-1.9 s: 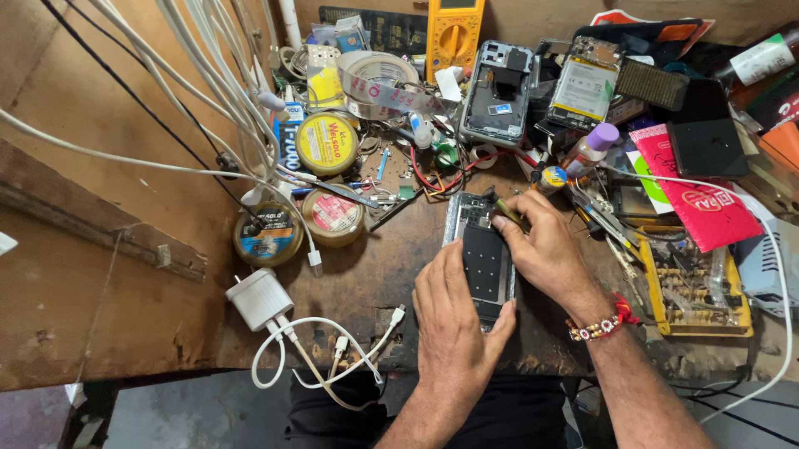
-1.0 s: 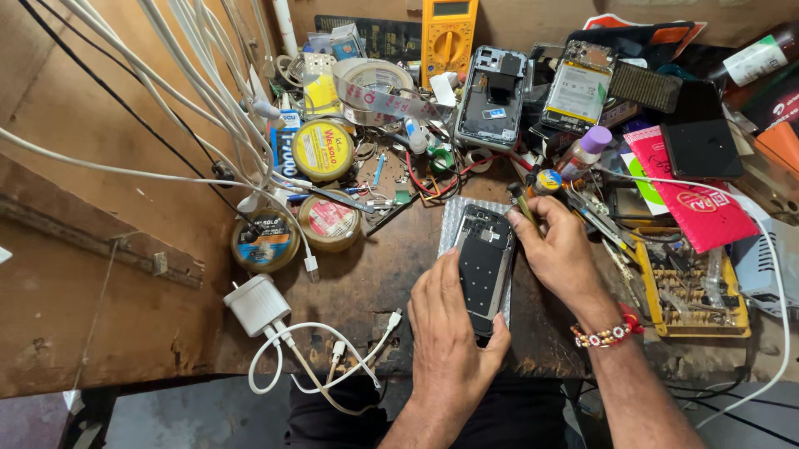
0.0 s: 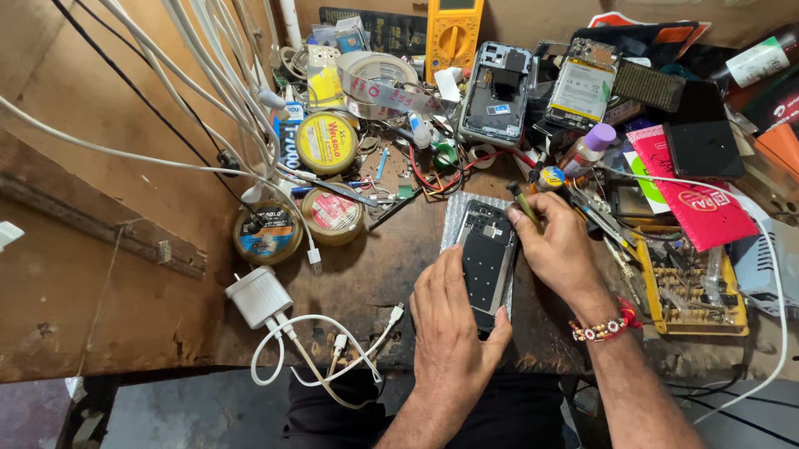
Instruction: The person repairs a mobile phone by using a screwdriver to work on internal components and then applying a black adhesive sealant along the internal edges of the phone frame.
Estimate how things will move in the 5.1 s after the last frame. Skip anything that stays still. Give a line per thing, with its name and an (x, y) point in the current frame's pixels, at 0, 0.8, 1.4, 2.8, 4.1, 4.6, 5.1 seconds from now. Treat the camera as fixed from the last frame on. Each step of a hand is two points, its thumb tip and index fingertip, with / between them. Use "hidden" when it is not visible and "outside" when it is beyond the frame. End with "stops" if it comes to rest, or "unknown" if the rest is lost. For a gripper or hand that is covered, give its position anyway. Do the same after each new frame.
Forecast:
yellow precision screwdriver with black cap: (526, 208) (517, 213) (520, 221) (524, 217) (534, 196) (583, 205) (577, 221)
left hand: (501, 315)/(454, 248) (499, 315)/(453, 247) (498, 315)/(452, 249) (485, 270)/(462, 236) (490, 208)/(479, 202) (486, 211)/(473, 206) (489, 217)/(475, 206)
right hand: (513, 210)/(519, 211) (505, 215)/(513, 214) (504, 223)/(511, 220) (506, 224)/(507, 230) (514, 204)/(513, 191) (568, 203)/(598, 192) (559, 222)/(616, 194)

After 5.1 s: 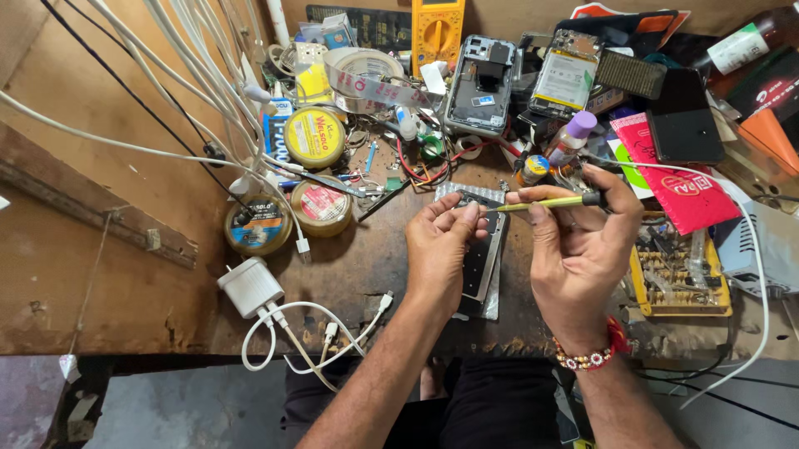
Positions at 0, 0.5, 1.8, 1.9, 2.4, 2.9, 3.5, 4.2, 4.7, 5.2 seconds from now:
yellow precision screwdriver with black cap: (549, 203) (545, 205) (550, 208) (550, 207) (567, 206) (573, 210) (574, 208) (576, 208) (542, 201) (511, 198)
left hand: (472, 206)/(460, 196) (473, 206)/(458, 198) (480, 211)/(461, 205) (481, 209)/(462, 206) (489, 213)/(474, 209) (493, 215)/(477, 211) (485, 222)/(474, 212) (485, 221)/(471, 212) (474, 264)/(441, 227) (490, 286)/(461, 242)
right hand: (533, 205)/(584, 175) (528, 207)/(577, 181) (531, 204)/(575, 187) (528, 209)/(571, 190) (541, 211)/(584, 182) (549, 208)/(598, 187) (551, 206)/(601, 183) (552, 205)/(604, 186) (523, 198)/(566, 174) (490, 198)/(529, 169)

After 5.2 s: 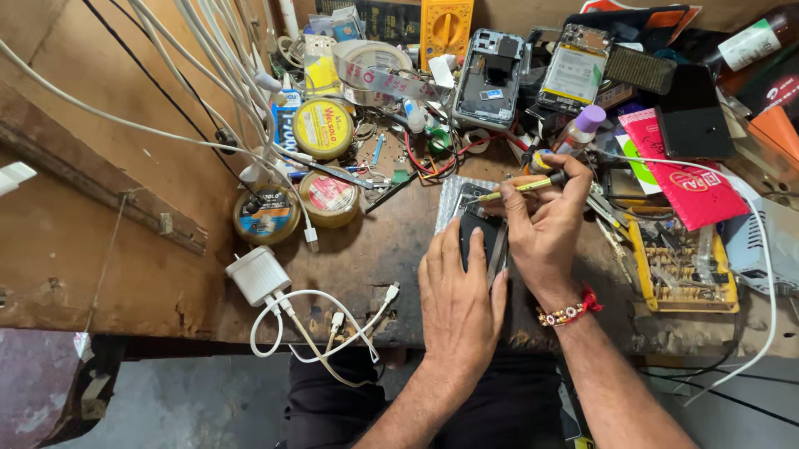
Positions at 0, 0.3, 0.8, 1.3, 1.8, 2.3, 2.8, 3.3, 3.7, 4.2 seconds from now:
yellow precision screwdriver with black cap: (524, 187) (520, 187) (524, 178) (524, 176) (535, 174) (551, 185) (543, 186) stops
left hand: (501, 275)/(473, 230) (500, 275)/(472, 230) (499, 274)/(470, 229) (499, 274)/(468, 229) (498, 274)/(471, 227) (509, 258)/(475, 212) stops
right hand: (504, 187)/(543, 159) (500, 186)/(539, 160) (506, 176)/(544, 150) (506, 173)/(548, 148) (516, 167)/(562, 146) (530, 176)/(578, 159) (524, 180)/(569, 160) stops

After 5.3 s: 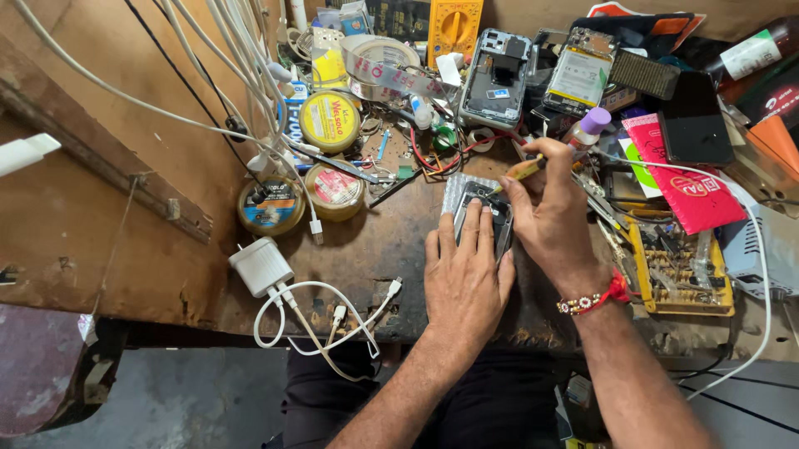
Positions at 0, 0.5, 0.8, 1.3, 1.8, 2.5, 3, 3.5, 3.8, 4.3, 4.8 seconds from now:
yellow precision screwdriver with black cap: (524, 170) (518, 162) (519, 161) (514, 162) (519, 163) (517, 162) (515, 165) (515, 163) (510, 168) (582, 221) (543, 251)
black opened phone frame: (482, 234) (481, 235) (482, 237) (481, 235) (478, 231) (479, 228) (479, 233) (479, 232) (471, 234) (492, 249) (483, 250)
left hand: (509, 258)/(483, 209) (508, 256)/(482, 210) (509, 257)/(483, 210) (511, 255)/(485, 207) (508, 255)/(482, 207) (509, 256)/(483, 207) (509, 255)/(482, 207) (508, 256)/(484, 207) (504, 259)/(482, 211) (502, 273)/(467, 217) (505, 315)/(455, 231)
right hand: (504, 178)/(527, 148) (496, 168)/(521, 143) (491, 163)/(519, 140) (500, 170)/(519, 139) (493, 171)/(520, 142) (494, 171)/(520, 138) (489, 178)/(514, 136) (488, 169)/(520, 133) (487, 173)/(513, 136) (578, 217)/(575, 202) (510, 249)/(532, 228)

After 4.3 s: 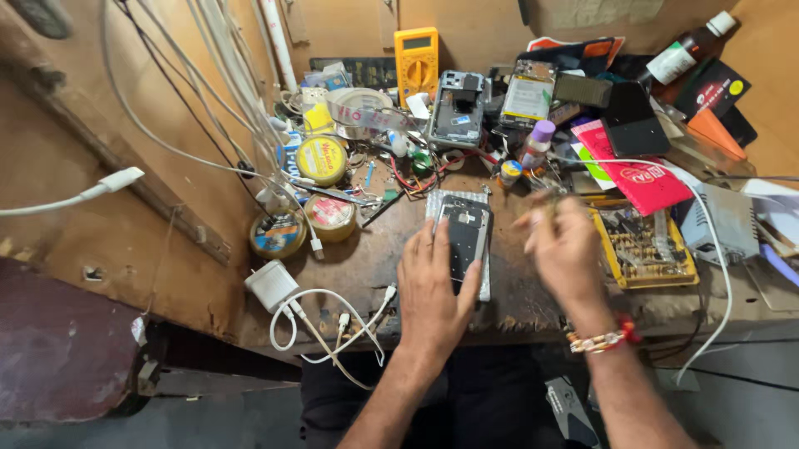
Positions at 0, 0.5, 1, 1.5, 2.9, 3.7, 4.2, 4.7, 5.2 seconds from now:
yellow precision screwdriver with black cap: (539, 215) (511, 244) (496, 262) (503, 265) (402, 161) (373, 161) (406, 154) (407, 162) (417, 154)
black opened phone frame: (463, 244) (458, 251) (439, 262) (449, 258) (452, 249) (447, 252) (451, 249) (450, 247) (450, 242)
left hand: (475, 264)/(438, 220) (482, 302)/(429, 232) (467, 317)/(394, 244) (465, 313)/(411, 231) (458, 257)/(420, 211) (454, 252)/(416, 210) stops
right hand: (535, 212)/(531, 200) (482, 247)/(500, 227) (472, 253)/(480, 240) (478, 256)/(484, 250) (395, 162)/(387, 149) (368, 166)/(365, 148) (389, 159)/(386, 152) (398, 167)/(400, 167) (395, 165)/(393, 163)

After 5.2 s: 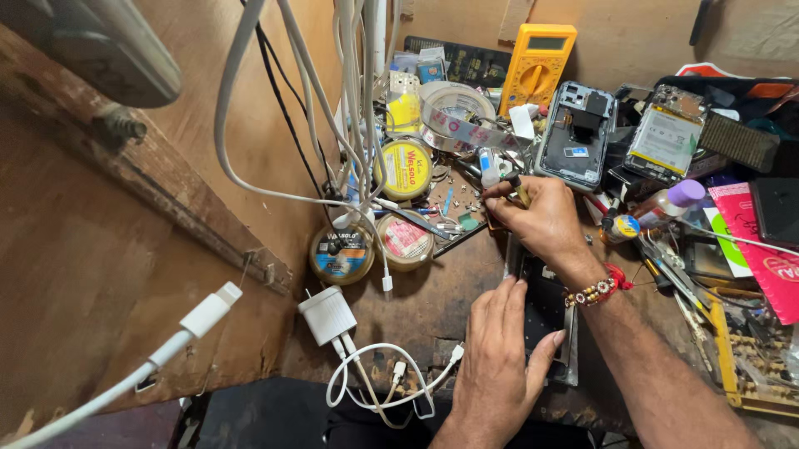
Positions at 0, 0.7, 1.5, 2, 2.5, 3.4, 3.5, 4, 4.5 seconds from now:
yellow precision screwdriver with black cap: (521, 193) (557, 235) (492, 208) (458, 199) (604, 247) (616, 285) (634, 288) (648, 280) (642, 269)
left hand: (556, 338)/(518, 283) (494, 257)/(491, 211) (480, 289)/(465, 244) (481, 298)/(462, 265) (492, 315)/(478, 250) (587, 366)/(539, 300) (582, 350)/(558, 302) (598, 271)/(588, 245) (583, 267)/(564, 244)
right hand: (491, 202)/(488, 197) (529, 230)/(540, 231) (477, 215)/(484, 210) (452, 207)/(463, 205) (580, 248)/(603, 260) (596, 282)/(595, 282) (608, 287)/(605, 285) (624, 277)/(625, 274) (610, 269)/(619, 254)

